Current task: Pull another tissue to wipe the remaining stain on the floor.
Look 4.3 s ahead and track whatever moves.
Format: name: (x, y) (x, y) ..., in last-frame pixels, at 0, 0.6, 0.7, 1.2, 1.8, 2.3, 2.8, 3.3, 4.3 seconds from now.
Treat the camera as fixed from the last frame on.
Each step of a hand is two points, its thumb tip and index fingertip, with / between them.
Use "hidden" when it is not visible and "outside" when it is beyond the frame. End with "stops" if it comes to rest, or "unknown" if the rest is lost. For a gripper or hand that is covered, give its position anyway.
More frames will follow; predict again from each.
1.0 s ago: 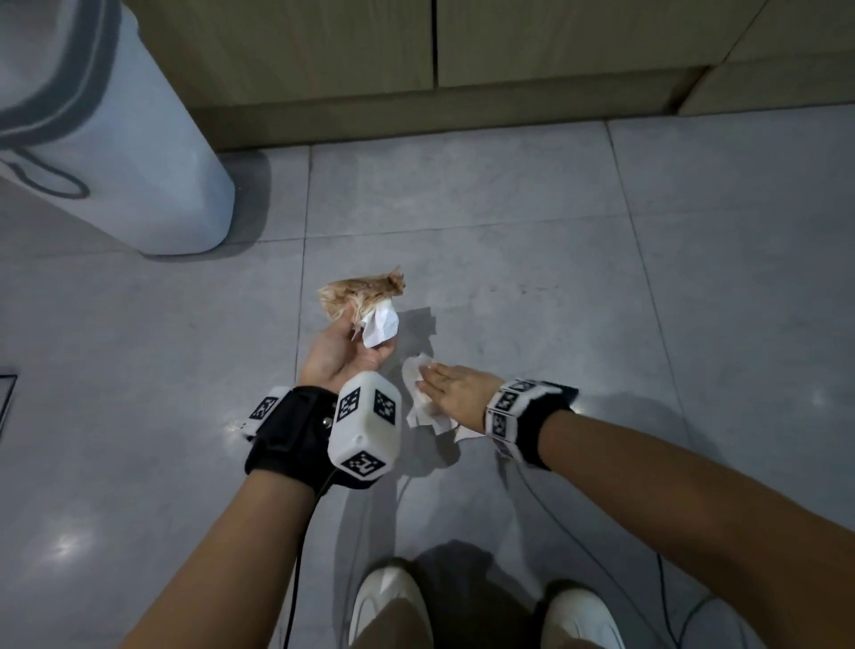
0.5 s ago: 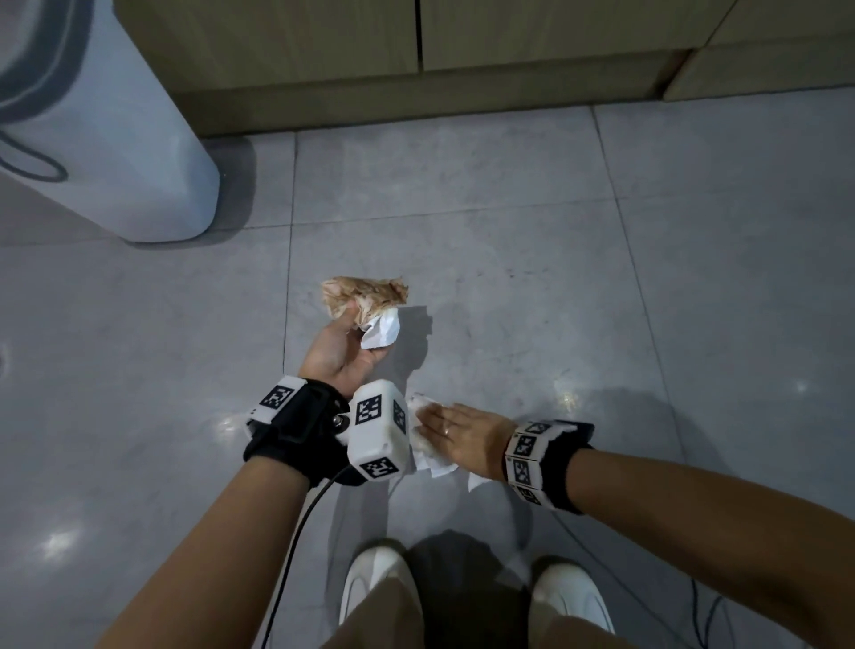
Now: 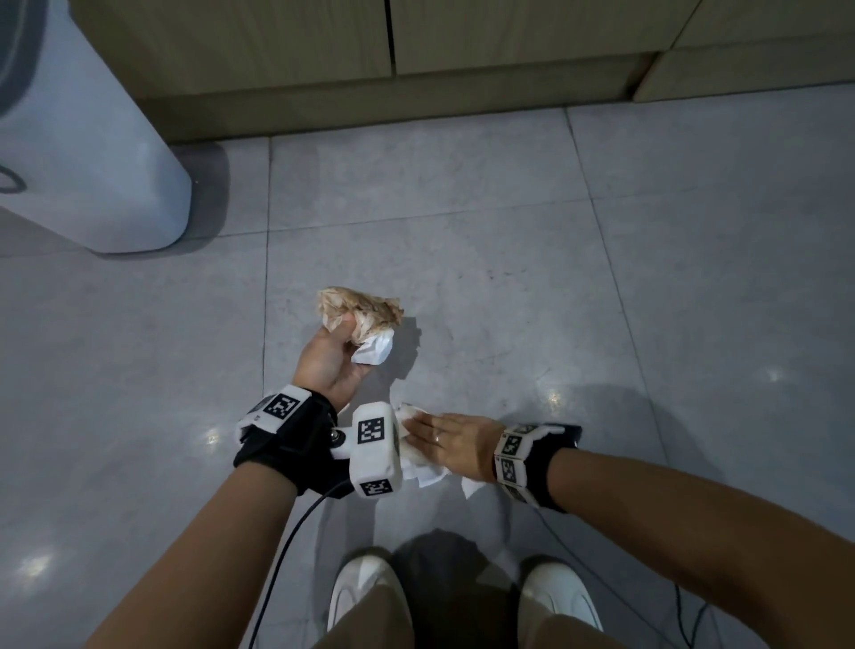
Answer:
brown-stained crumpled tissue wad: (363, 320) (362, 324) (362, 320) (370, 298) (374, 301) (370, 308) (387, 302) (382, 295) (313, 298)
white tissue: (419, 447) (478, 427) (472, 411) (518, 394) (522, 369) (497, 347) (492, 343) (484, 276) (435, 277)
left hand: (349, 313)/(365, 308) (352, 319)/(359, 311) (353, 316)/(358, 308) (366, 292)/(366, 287) (367, 297)/(369, 290) (362, 300)/(364, 296) (380, 294)/(382, 290) (375, 288)/(377, 283) (305, 292)/(309, 284)
right hand: (446, 457)/(413, 434) (499, 423)/(462, 405) (510, 421)/(478, 407) (558, 437)/(503, 384) (537, 348)/(534, 350) (508, 355)/(499, 332) (510, 374)/(500, 372) (488, 288)/(481, 265) (427, 296)/(426, 284)

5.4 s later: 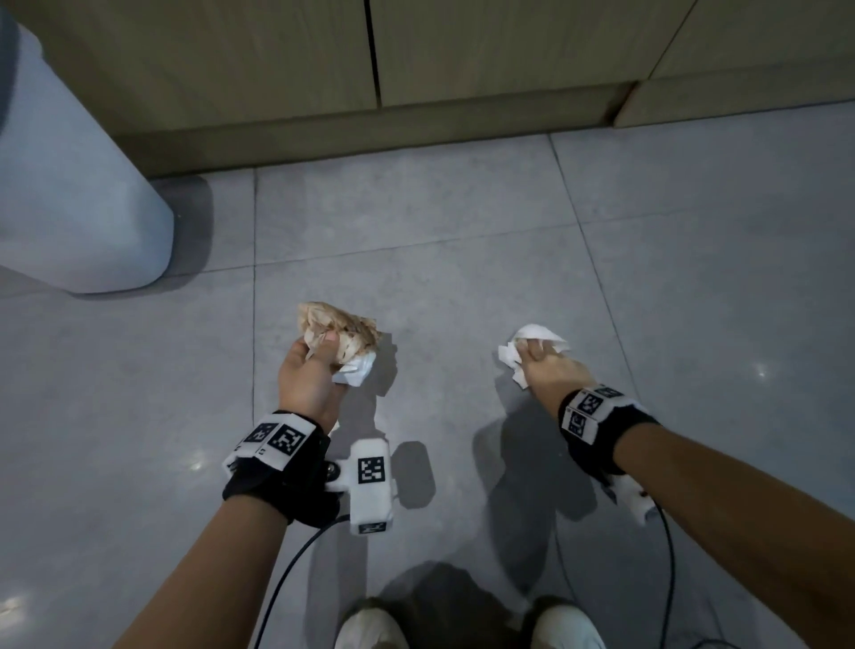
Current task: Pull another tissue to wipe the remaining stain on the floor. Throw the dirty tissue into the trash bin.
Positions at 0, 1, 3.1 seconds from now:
brown-stained crumpled tissue wad: (341, 339) (403, 336) hidden
white tissue: (529, 349) (442, 323) hidden
left hand: (333, 334)/(334, 323) (399, 333)/(394, 323) unknown
right hand: (521, 360)/(520, 341) (437, 342)/(418, 319) unknown

